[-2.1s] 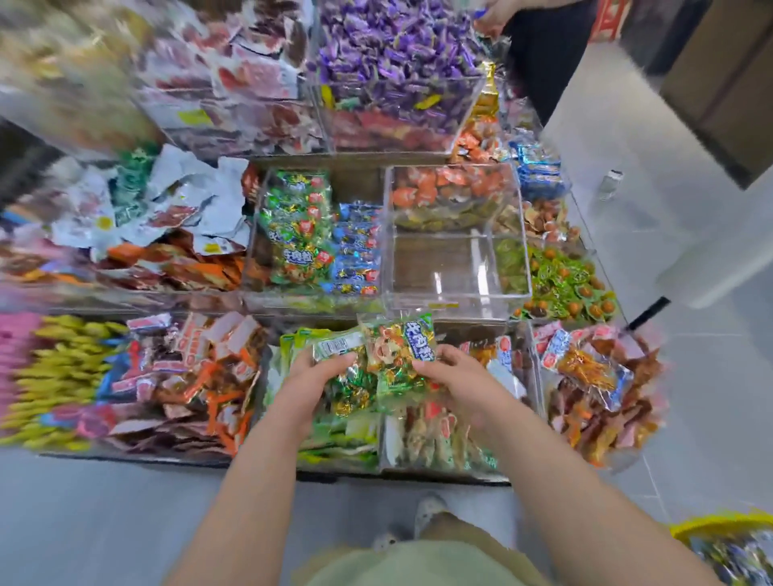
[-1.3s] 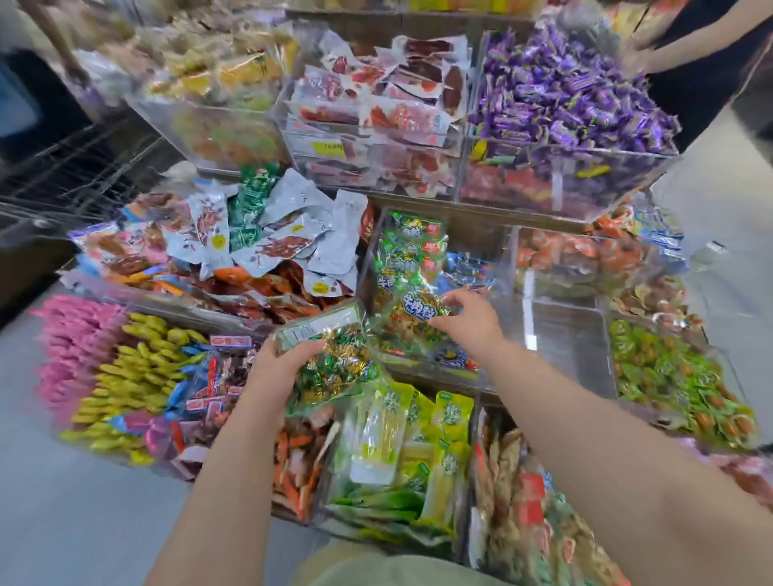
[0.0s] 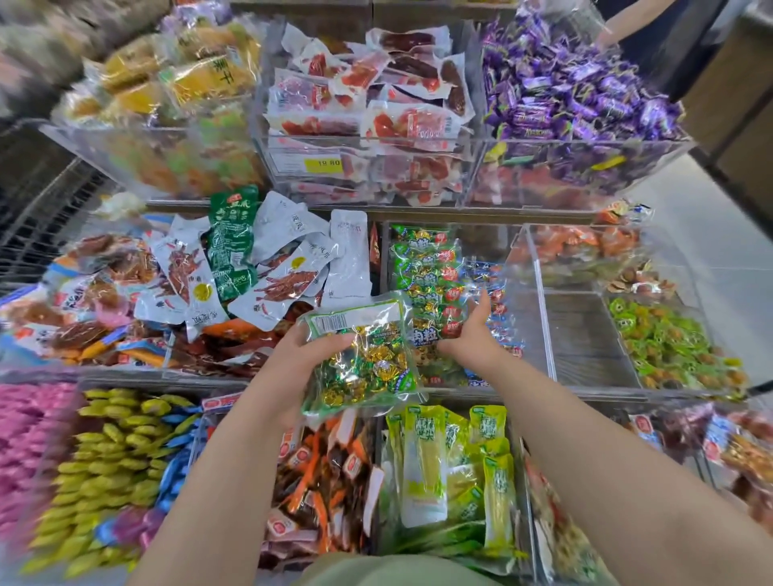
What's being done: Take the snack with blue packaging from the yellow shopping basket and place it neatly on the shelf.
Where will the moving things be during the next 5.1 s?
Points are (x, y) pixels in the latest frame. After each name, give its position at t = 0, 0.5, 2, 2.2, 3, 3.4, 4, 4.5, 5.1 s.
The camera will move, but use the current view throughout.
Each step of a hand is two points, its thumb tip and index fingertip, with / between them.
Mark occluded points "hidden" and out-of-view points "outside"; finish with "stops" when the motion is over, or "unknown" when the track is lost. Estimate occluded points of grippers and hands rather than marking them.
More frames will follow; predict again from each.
green beef snack packet: (432, 335) hidden (420, 320) hidden hidden hidden hidden hidden hidden
green beef snack packet: (361, 358) (397, 344) (430, 354) (426, 344) hidden hidden hidden hidden hidden
green beef snack packet: hidden (355, 332) (355, 334) (370, 321) (429, 340) (438, 350) (427, 358) stops
left hand: (351, 334)/(310, 307) (402, 348)/(363, 295) (347, 308)/(306, 294) (354, 301)/(325, 285) (417, 359)/(424, 297) (421, 372)/(453, 328) (450, 371)/(460, 279) (448, 371)/(452, 276) (446, 370)/(445, 271)
right hand: (436, 344)/(484, 284) (440, 329)/(439, 356) (439, 347)/(459, 307) (430, 329)/(444, 293) (448, 346)/(453, 314) (451, 372)/(465, 308) (470, 309)/(468, 288) (439, 260)/(435, 274) (458, 246)/(449, 260)

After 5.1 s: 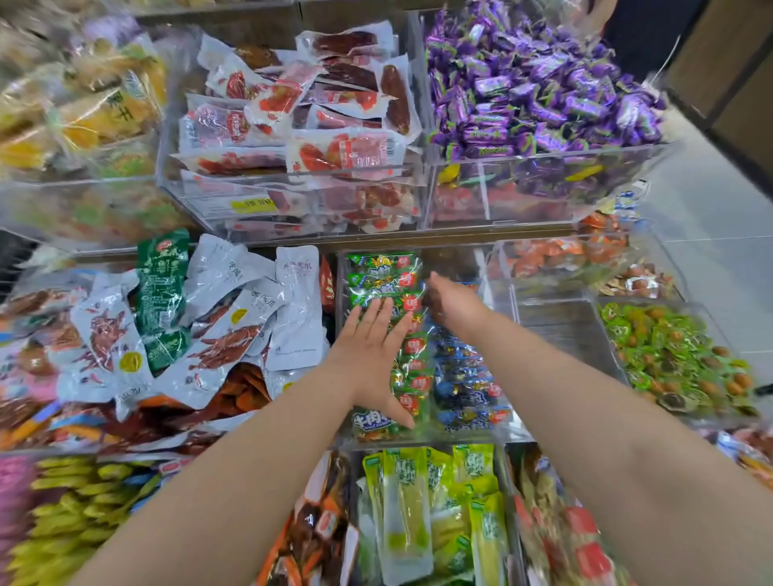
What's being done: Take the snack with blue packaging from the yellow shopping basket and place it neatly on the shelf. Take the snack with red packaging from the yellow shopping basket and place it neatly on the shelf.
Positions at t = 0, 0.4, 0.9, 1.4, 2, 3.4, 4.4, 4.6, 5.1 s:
left hand: (414, 424)/(408, 307) (454, 389)/(446, 361) outside outside outside outside outside outside outside
right hand: (425, 272)/(417, 285) (500, 360)/(497, 361) outside outside outside outside outside outside outside

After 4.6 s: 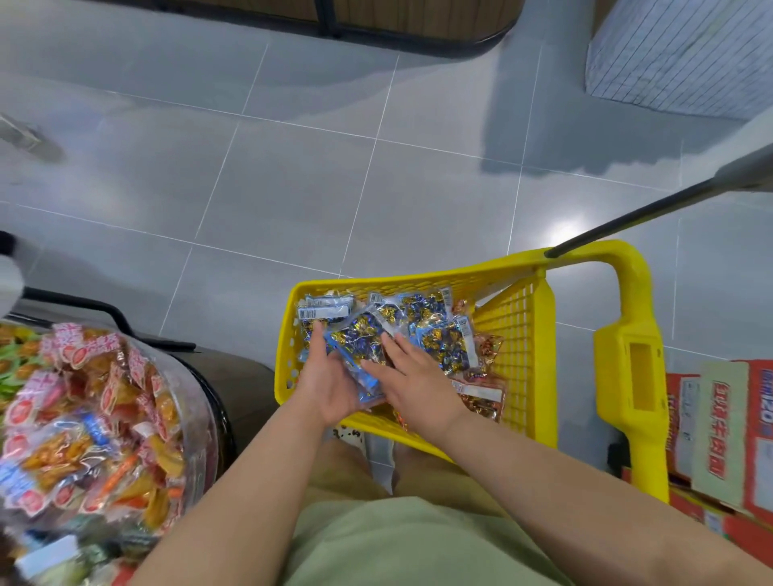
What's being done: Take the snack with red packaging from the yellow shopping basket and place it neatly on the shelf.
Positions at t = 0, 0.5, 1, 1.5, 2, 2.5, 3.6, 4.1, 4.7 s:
blue beef snack packet: (447, 347) (440, 345) (437, 349) (325, 382) outside outside outside outside outside
blue beef snack packet: (366, 344) (356, 366) (330, 398) (238, 436) outside outside outside outside outside
blue beef snack packet: (362, 387) (377, 395) hidden hidden hidden hidden hidden hidden hidden
left hand: (323, 320)/(377, 332) (365, 365)/(366, 363) (338, 398)/(336, 392) (245, 437)/(238, 430) outside outside outside outside outside
right hand: (386, 388)/(365, 361) (435, 346)/(446, 319) (434, 351)/(457, 342) (343, 394)/(347, 376) (28, 567)/(46, 524) outside outside outside outside

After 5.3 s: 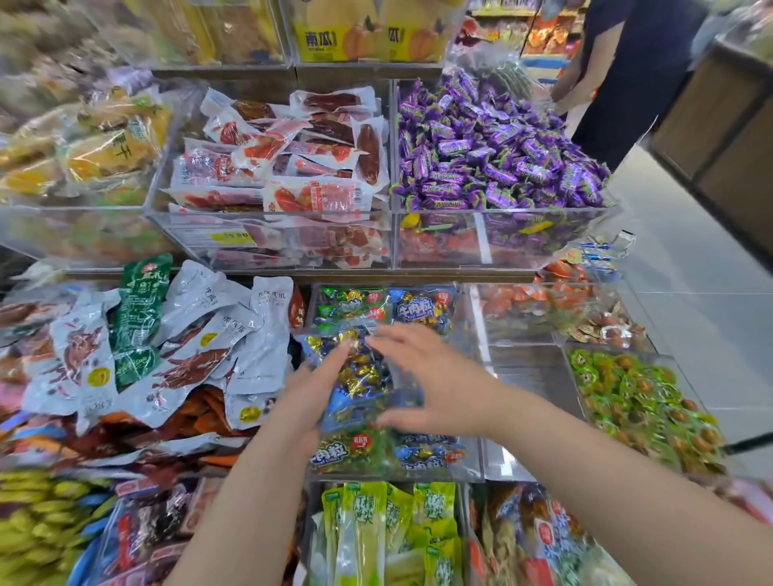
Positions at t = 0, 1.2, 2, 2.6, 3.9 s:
blue beef snack packet: (356, 369) (425, 312) (412, 319) (414, 318) hidden
blue beef snack packet: (338, 393) (337, 415) (332, 411) (351, 381) (428, 323)
left hand: (355, 330)/(335, 350) (304, 372)/(280, 378) (296, 366)/(284, 374) (318, 375)/(322, 375) (405, 435)/(373, 338)
right hand: (378, 415)/(366, 334) (465, 297)/(462, 289) (422, 322)/(410, 283) (374, 389)/(358, 341) (424, 340)/(402, 294)

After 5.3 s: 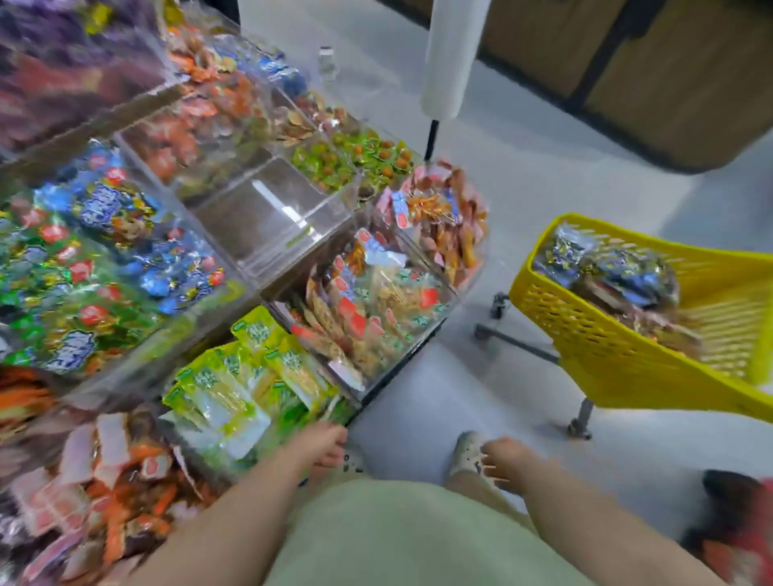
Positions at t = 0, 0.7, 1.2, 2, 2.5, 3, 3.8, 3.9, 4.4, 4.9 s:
red beef snack packet: (670, 332) (670, 332) (670, 332) (645, 336) (667, 306) (616, 299) (614, 281) (629, 274) (578, 273) (582, 272)
red beef snack packet: hidden hidden hidden hidden hidden (650, 324) (667, 288) (657, 288) (608, 289) (610, 287)
left hand: (338, 436)/(339, 438) (499, 384)/(504, 395) (546, 290)/(550, 294) (580, 318)/(577, 317) (583, 315)/(584, 318) (610, 287)/(605, 288) (624, 268)/(620, 276) (663, 270)/(636, 277) (615, 273)/(588, 275) (613, 276)/(600, 274)
right hand: (477, 445)/(478, 451) (658, 460)/(665, 457) (676, 349)/(676, 348) (657, 346)/(670, 324) (676, 297)/(681, 301) (647, 306)/(640, 311) (679, 280)/(677, 289) (662, 275)/(664, 280) (667, 310)/(666, 311) (699, 312)/(704, 315)

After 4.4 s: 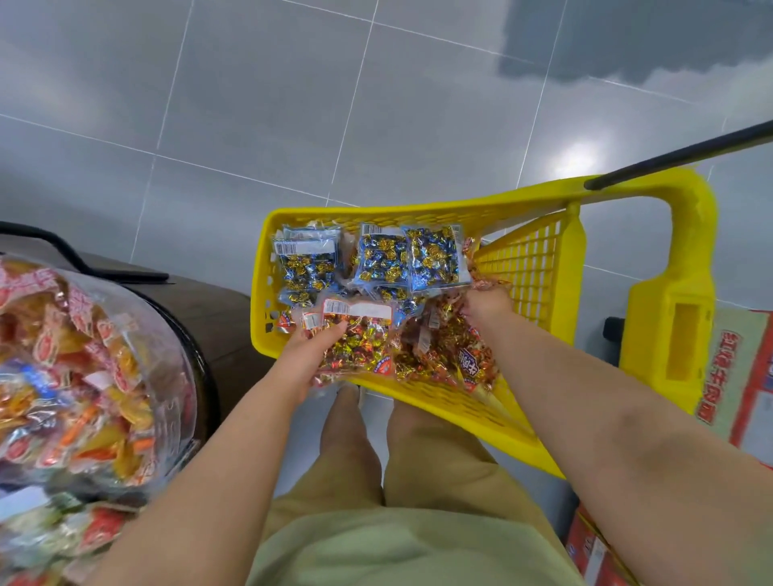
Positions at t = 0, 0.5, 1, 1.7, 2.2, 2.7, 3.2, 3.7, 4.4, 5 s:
red beef snack packet: (312, 332) (308, 341) (264, 326) outside outside outside outside outside outside outside
red beef snack packet: (356, 338) (352, 346) (309, 315) hidden hidden outside outside outside outside outside
red beef snack packet: (473, 302) (481, 310) (381, 274) outside outside outside outside outside outside outside
left hand: (349, 322)/(336, 314) (345, 333)/(339, 322) (298, 304)/(301, 293) outside outside outside outside outside outside outside
right hand: (462, 292)/(462, 292) (487, 304)/(495, 303) (402, 308)/(425, 270) outside outside outside outside outside outside outside

